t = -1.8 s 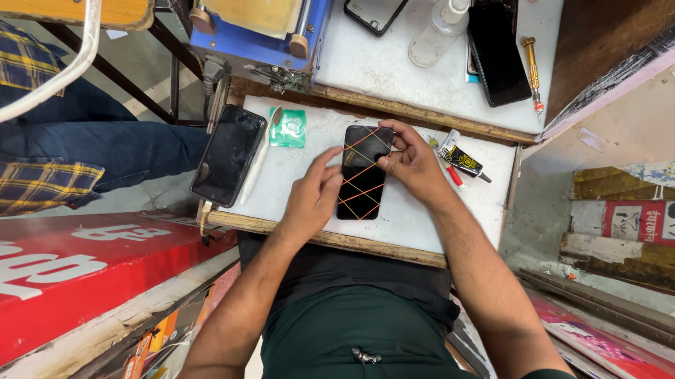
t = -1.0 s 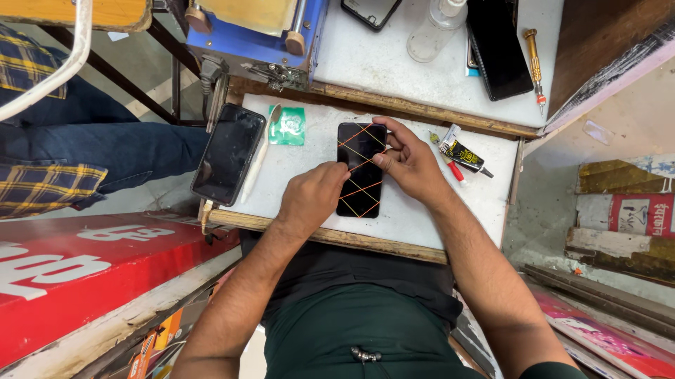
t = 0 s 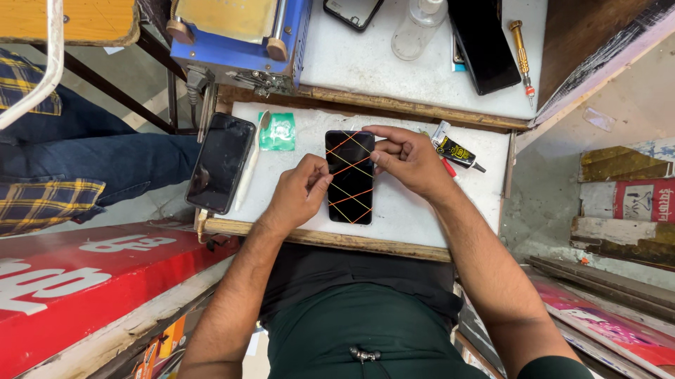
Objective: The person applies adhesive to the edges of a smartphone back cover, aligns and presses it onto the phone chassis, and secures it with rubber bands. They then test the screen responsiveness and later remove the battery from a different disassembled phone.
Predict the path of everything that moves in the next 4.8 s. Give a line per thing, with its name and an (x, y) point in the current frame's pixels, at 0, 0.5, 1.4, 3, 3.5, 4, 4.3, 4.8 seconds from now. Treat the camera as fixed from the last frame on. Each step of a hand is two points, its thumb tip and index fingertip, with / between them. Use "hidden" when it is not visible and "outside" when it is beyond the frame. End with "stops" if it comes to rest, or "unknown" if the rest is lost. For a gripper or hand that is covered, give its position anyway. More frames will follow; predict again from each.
black phone wrapped in rubber bands: (350, 177) (349, 179) (342, 165) (354, 143) (350, 153) (349, 151) (348, 147) (372, 23)
left hand: (330, 179)/(324, 173) (341, 171)/(323, 132) (323, 160)/(312, 135) (336, 202)/(325, 172) unknown
right hand: (372, 157)/(365, 129) (366, 183)/(358, 131) (363, 170)/(357, 132) (371, 151)/(363, 145) (366, 162)/(363, 145) (365, 164)/(361, 139) (361, 169)/(357, 129) (357, 159)/(349, 145)

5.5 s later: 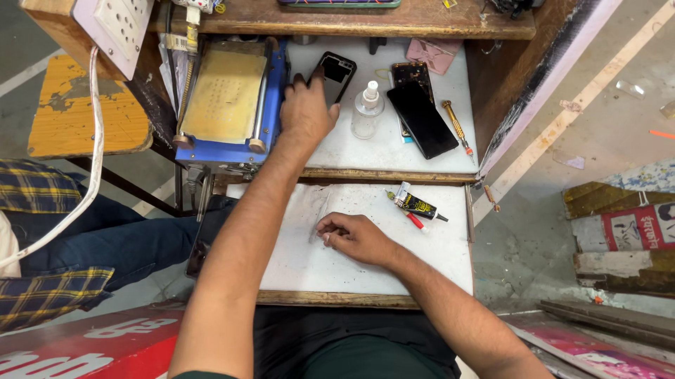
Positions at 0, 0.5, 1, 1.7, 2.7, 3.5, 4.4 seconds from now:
clear spray bottle: (367, 112) (372, 109) (367, 97) stops
backless phone with exposed white battery: (422, 120) (422, 120) (420, 119) (427, 162) (353, 232) (317, 244) (314, 247)
left hand: (341, 100)/(320, 55) (384, 119)/(369, 65) (365, 106)/(347, 61) (330, 240)/(332, 224) (371, 261)/(352, 223) (287, 236)/(341, 231) (287, 240)/(339, 242)
right hand: (325, 238)/(317, 229) (390, 173)/(388, 162) (417, 152)/(426, 119) (460, 175)/(427, 166) (370, 231)/(366, 218) (344, 237)/(334, 225) (340, 251)/(331, 231)

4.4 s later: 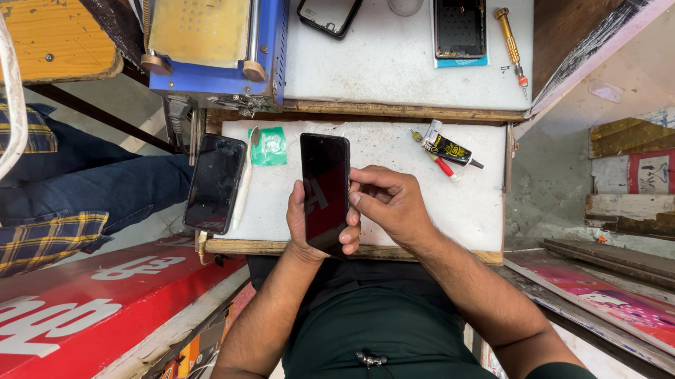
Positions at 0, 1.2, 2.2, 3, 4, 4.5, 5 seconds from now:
backless phone with exposed white battery: (326, 194) (347, 188) (350, 189) (340, 188) (341, 182) (410, 125) (464, 28)
left hand: (293, 183)/(353, 186) (307, 183)/(369, 183) (310, 186)/(374, 189) (302, 190)/(369, 189) (324, 191)/(358, 168) (344, 188)/(321, 152) (334, 177)/(322, 174)
right hand: (354, 197)/(344, 174) (383, 190)/(366, 164) (386, 207)/(384, 178) (363, 235)/(390, 186) (377, 220)/(379, 182) (435, 121)/(424, 110) (484, 15)/outside

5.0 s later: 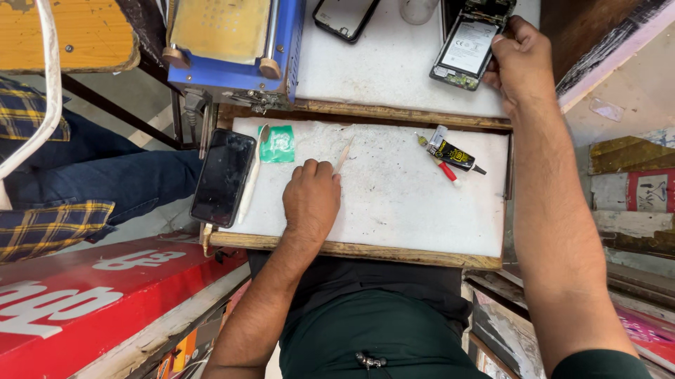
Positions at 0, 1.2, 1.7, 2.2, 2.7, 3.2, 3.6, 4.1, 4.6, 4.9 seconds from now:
backless phone with exposed white battery: (472, 40) (477, 38) (477, 38) (477, 38) (477, 38) (477, 38) (481, 38) (366, 195) stops
left hand: (339, 179)/(328, 175) (326, 188)/(325, 176) (250, 179)/(220, 148) (248, 183)/(223, 144) (278, 221)/(263, 198) (304, 215)/(302, 209) (343, 200)/(342, 194) (319, 178)/(320, 158) (336, 189)/(337, 177) (344, 182)/(344, 178)

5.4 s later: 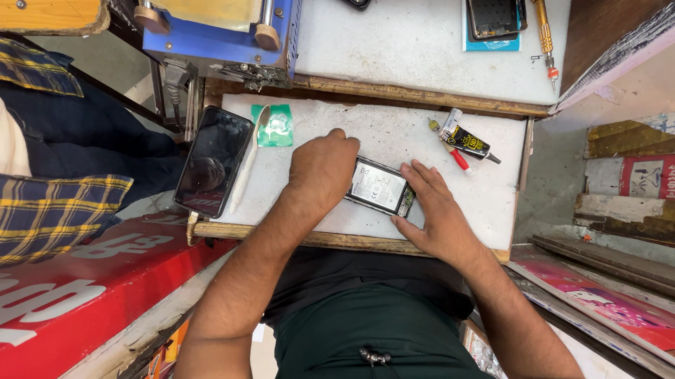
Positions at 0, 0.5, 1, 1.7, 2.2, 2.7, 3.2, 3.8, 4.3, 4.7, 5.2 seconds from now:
left hand: (340, 168)/(345, 160) (339, 164)/(345, 153) (337, 185)/(348, 168) (347, 201)/(338, 164) (348, 189)/(350, 155) (349, 214)/(348, 185) (356, 221)/(352, 200) (358, 214)/(347, 201) (357, 217)/(349, 193) (368, 293)/(370, 269) (360, 375)/(365, 372)
right hand: (394, 220)/(403, 166) (394, 220)/(402, 167) (380, 220)/(383, 171) (408, 220)/(405, 183) (395, 217)/(393, 199) (383, 223)/(382, 184) (372, 219)/(372, 178) (371, 223)/(368, 193) (369, 221)/(371, 194) (364, 214)/(371, 189) (359, 213)/(364, 189)

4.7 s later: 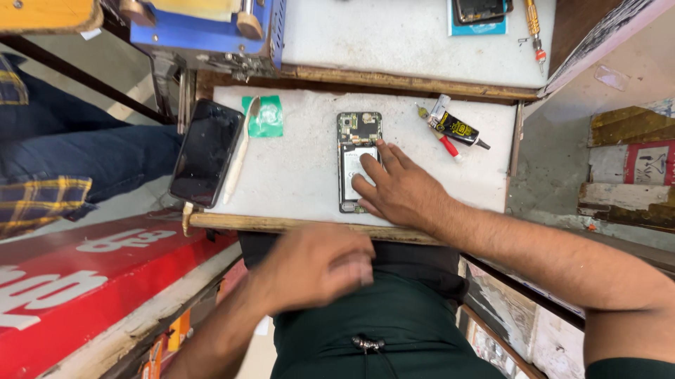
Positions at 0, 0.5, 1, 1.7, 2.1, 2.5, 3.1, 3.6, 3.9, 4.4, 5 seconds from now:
black smartphone with charging cable: (207, 154) (207, 154) (207, 154) (207, 154) (207, 154) (207, 154) (207, 154) (205, 150) (208, 149) (208, 158) (198, 184)
left hand: (360, 279)/(362, 256) (352, 359)/(358, 356) (218, 317)/(218, 308) (237, 371)/(230, 342) (297, 342)/(284, 305) (351, 236)/(336, 203) (274, 176)/(251, 140) (231, 157)/(191, 112) (234, 169)/(178, 120) (231, 177)/(171, 134) (191, 211)/(156, 188)
right hand: (359, 203)/(365, 178) (353, 202)/(358, 178) (348, 205)/(350, 177) (350, 205)/(337, 172) (362, 200)/(358, 169) (356, 199)/(345, 160) (360, 201)/(345, 176) (360, 197)/(353, 174) (363, 192)/(356, 175) (354, 197)/(343, 186) (221, 163)/(182, 185)

